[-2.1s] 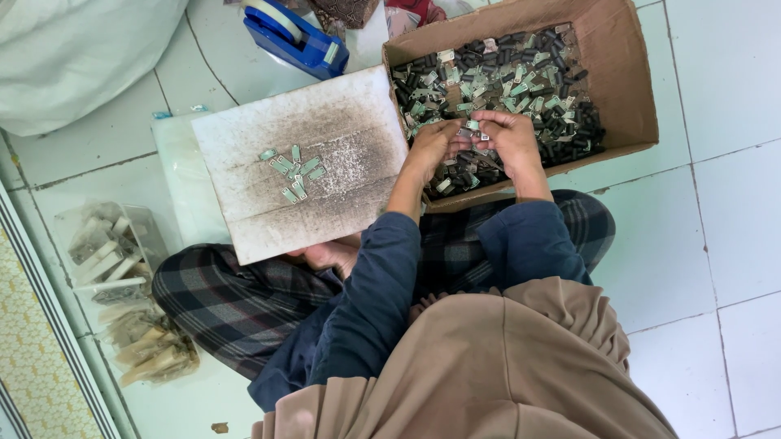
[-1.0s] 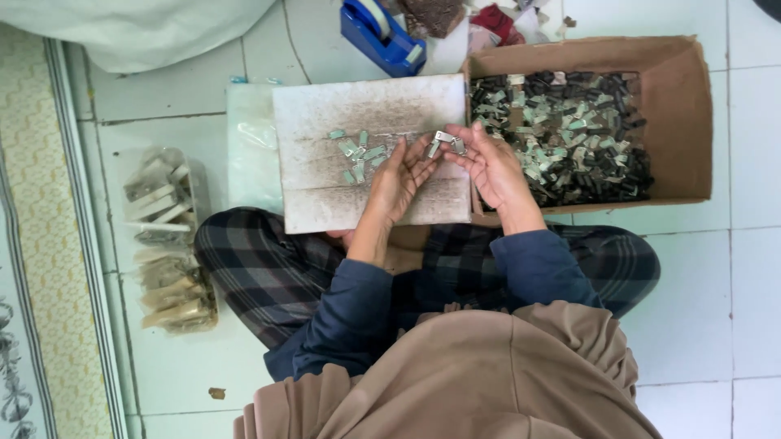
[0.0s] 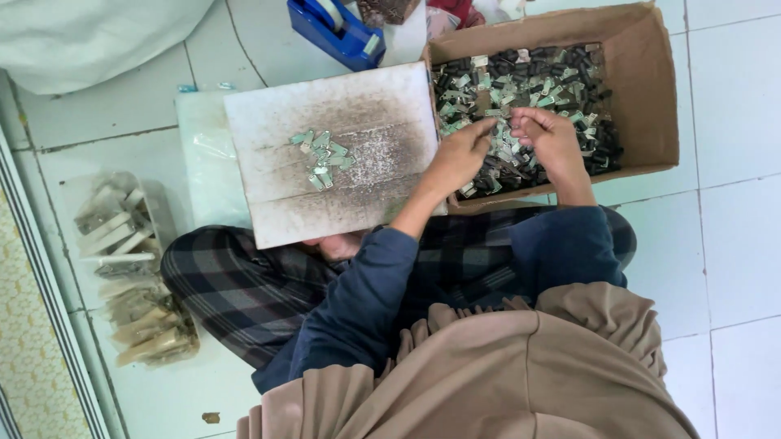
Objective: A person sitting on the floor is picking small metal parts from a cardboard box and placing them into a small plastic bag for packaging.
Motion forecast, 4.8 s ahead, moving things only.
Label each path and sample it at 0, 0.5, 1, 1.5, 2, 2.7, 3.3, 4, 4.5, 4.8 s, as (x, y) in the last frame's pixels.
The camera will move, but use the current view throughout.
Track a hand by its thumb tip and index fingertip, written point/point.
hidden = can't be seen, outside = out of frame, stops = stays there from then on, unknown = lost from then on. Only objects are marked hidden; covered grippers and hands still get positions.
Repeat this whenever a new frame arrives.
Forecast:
bunch of small metal parts: hidden hidden (474, 142) (486, 133) (494, 130) (499, 129) (501, 126) (468, 131) (321, 171) hidden
left hand: (483, 138)/(494, 117) (464, 142)/(456, 131) (460, 157)/(459, 140) (474, 137)/(478, 123) (481, 132)/(490, 111) (490, 138)/(494, 108) (486, 124)/(492, 108) (456, 136)/(460, 112) (302, 194)/(300, 168) (225, 205)/(222, 184)
right hand: (520, 119)/(510, 112) (490, 137)/(482, 134) (480, 148)/(475, 144) (495, 144)/(490, 129) (513, 135)/(502, 121) (501, 127)/(503, 117) (514, 120)/(515, 116) (481, 129)/(478, 124) (342, 166)/(336, 151) (299, 176)/(287, 167)

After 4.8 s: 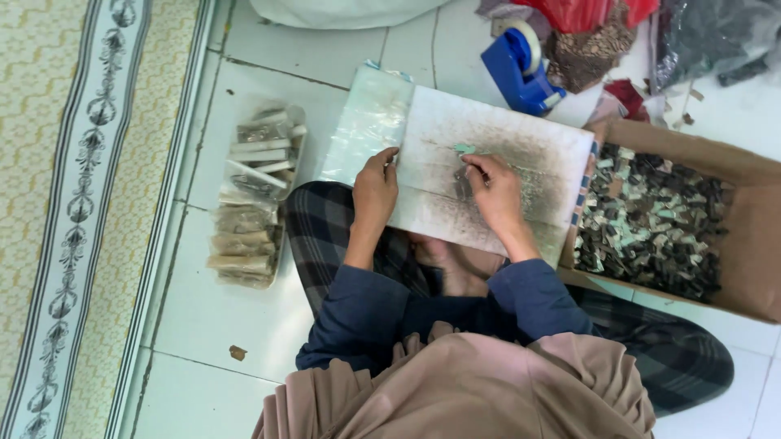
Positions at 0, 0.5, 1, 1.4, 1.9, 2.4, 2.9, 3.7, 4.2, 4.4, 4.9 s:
small clear plastic bag: hidden (355, 122) (340, 120) (343, 117) (405, 151) (455, 193) (480, 184) (502, 161) (500, 147) (503, 141) (497, 145)
left hand: (392, 165)/(398, 147) (363, 154)/(343, 134) (342, 131)/(339, 124) (335, 118)/(336, 100) (353, 144)/(365, 133) (463, 206)/(441, 178) (484, 192)/(476, 161) (487, 153)/(498, 128) (483, 137)/(493, 108) stops
right hand: (467, 171)/(461, 159) (363, 158)/(361, 158) (363, 160)/(361, 159) (402, 174)/(404, 151) (444, 187)/(443, 181) (450, 200)/(451, 199) (473, 197)/(478, 194) (519, 176)/(526, 173) (537, 137)/(542, 129) (515, 162)/(521, 151) (541, 132)/(543, 122)

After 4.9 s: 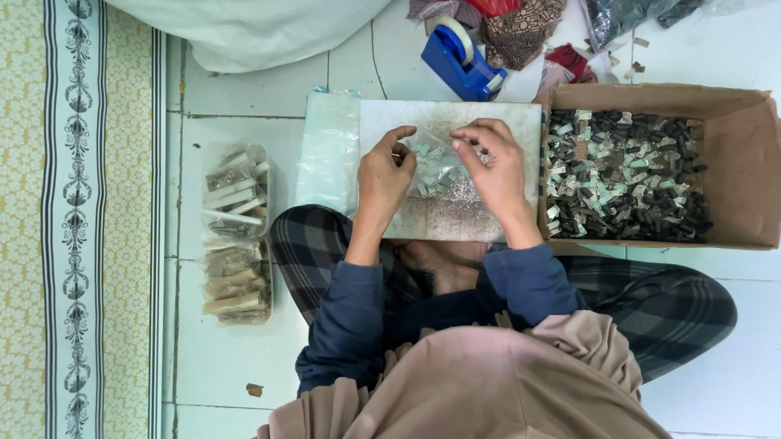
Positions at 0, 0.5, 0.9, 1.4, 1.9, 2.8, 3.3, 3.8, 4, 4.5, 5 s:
small clear plastic bag: (422, 163) (415, 160) (422, 149) (433, 161) (399, 150) (424, 161) (430, 165) (438, 155) (442, 170) (436, 182) (429, 153)
left hand: (411, 158)/(412, 130) (392, 156)/(397, 120) (401, 140)/(412, 107) (415, 152)/(423, 128) (379, 142)/(385, 113) (404, 148)/(419, 136) (411, 152)/(431, 146) (415, 137)/(431, 116) (428, 147)/(448, 131) (448, 164)/(466, 147) (398, 162)/(425, 109)
right hand: (460, 143)/(458, 134) (455, 171)/(462, 161) (450, 178)/(455, 166) (471, 160)/(474, 154) (415, 173)/(418, 154) (445, 167)/(445, 159) (467, 159)/(468, 153) (477, 143)/(478, 133) (468, 165)/(471, 154) (494, 145)/(497, 138) (459, 181)/(461, 169)

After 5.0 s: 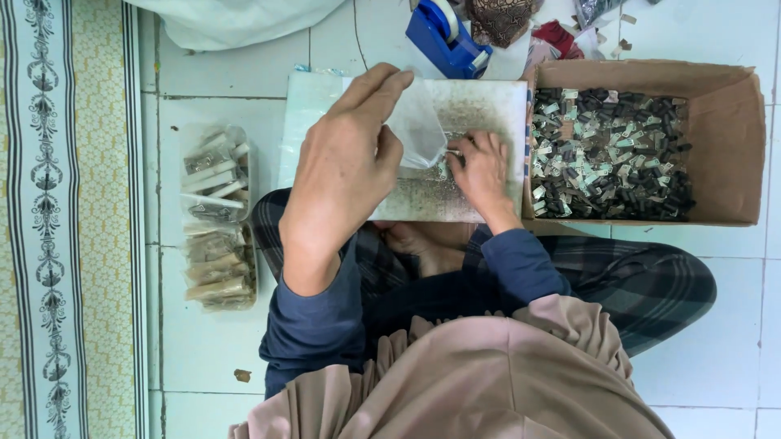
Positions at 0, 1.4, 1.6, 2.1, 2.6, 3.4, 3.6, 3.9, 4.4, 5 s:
small clear plastic bag: (415, 127) (439, 137) (435, 147) (394, 135) (438, 148) (426, 140) (413, 152) (413, 153) (384, 135) (414, 151)
left hand: (382, 137)/(409, 78) (421, 143)/(440, 104) (436, 148)/(445, 115) (360, 148)/(377, 85) (446, 152)/(454, 121) (421, 148)/(435, 111) (430, 158)/(439, 126) (431, 160)/(437, 133) (359, 156)/(370, 108) (430, 157)/(438, 125)
right hand: (450, 158)/(452, 146) (487, 131)/(489, 124) (474, 127)/(474, 117) (459, 168)/(465, 149) (487, 130)/(487, 115) (474, 141)/(478, 134) (460, 162)/(467, 145) (471, 145)/(480, 140) (468, 166)/(473, 152) (477, 136)/(476, 126)

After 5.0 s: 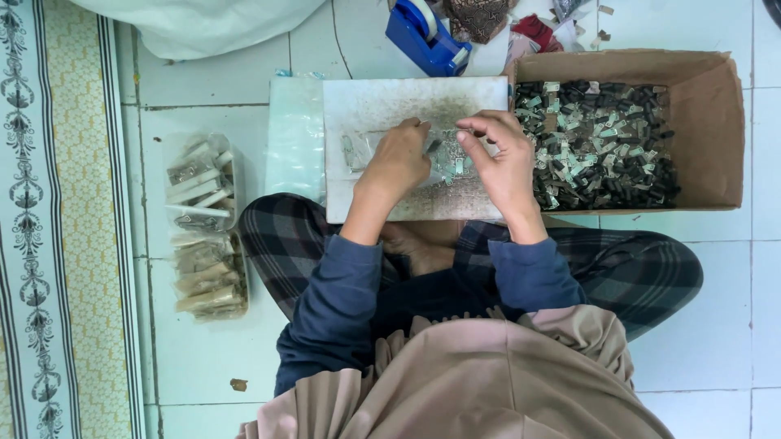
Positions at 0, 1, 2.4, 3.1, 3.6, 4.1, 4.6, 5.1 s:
small clear plastic bag: (400, 152) (418, 144) (411, 160) (411, 161) (369, 142) (401, 150) (390, 139) (405, 153)
left hand: (416, 157)/(424, 125) (403, 154)/(413, 117) (418, 168)/(425, 149) (421, 177)/(430, 165) (354, 169)/(358, 115) (425, 157)/(435, 123) (372, 154)/(373, 103) (428, 162)/(435, 129)
right hand: (462, 135)/(461, 126) (472, 152)/(475, 141) (464, 167)/(466, 158) (464, 159)/(463, 142) (454, 164)/(453, 153) (476, 134)/(481, 124) (475, 166)/(478, 151) (481, 143)/(473, 129)

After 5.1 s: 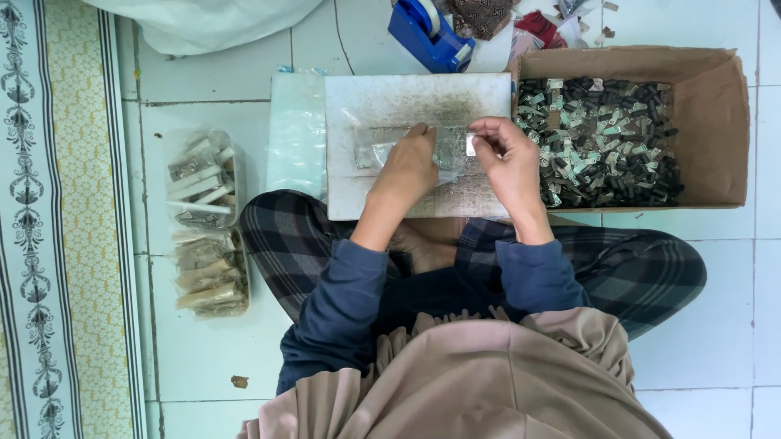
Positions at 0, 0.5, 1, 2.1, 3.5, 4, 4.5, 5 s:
small clear plastic bag: (403, 152) (408, 138) (406, 150) (421, 151) (417, 155) (409, 155) (385, 161) (404, 147)
left hand: (426, 162)/(433, 129) (382, 155)/(386, 100) (416, 163)/(424, 133) (402, 162)/(406, 124) (399, 164)/(402, 118) (426, 169)/(431, 136) (362, 184)/(369, 120) (415, 161)/(421, 125)
right hand: (478, 143)/(471, 129) (458, 174)/(456, 164) (460, 147)/(457, 134) (460, 144)/(460, 132) (457, 163)/(457, 154) (472, 146)/(471, 130) (452, 177)/(461, 171) (449, 177)/(463, 167)

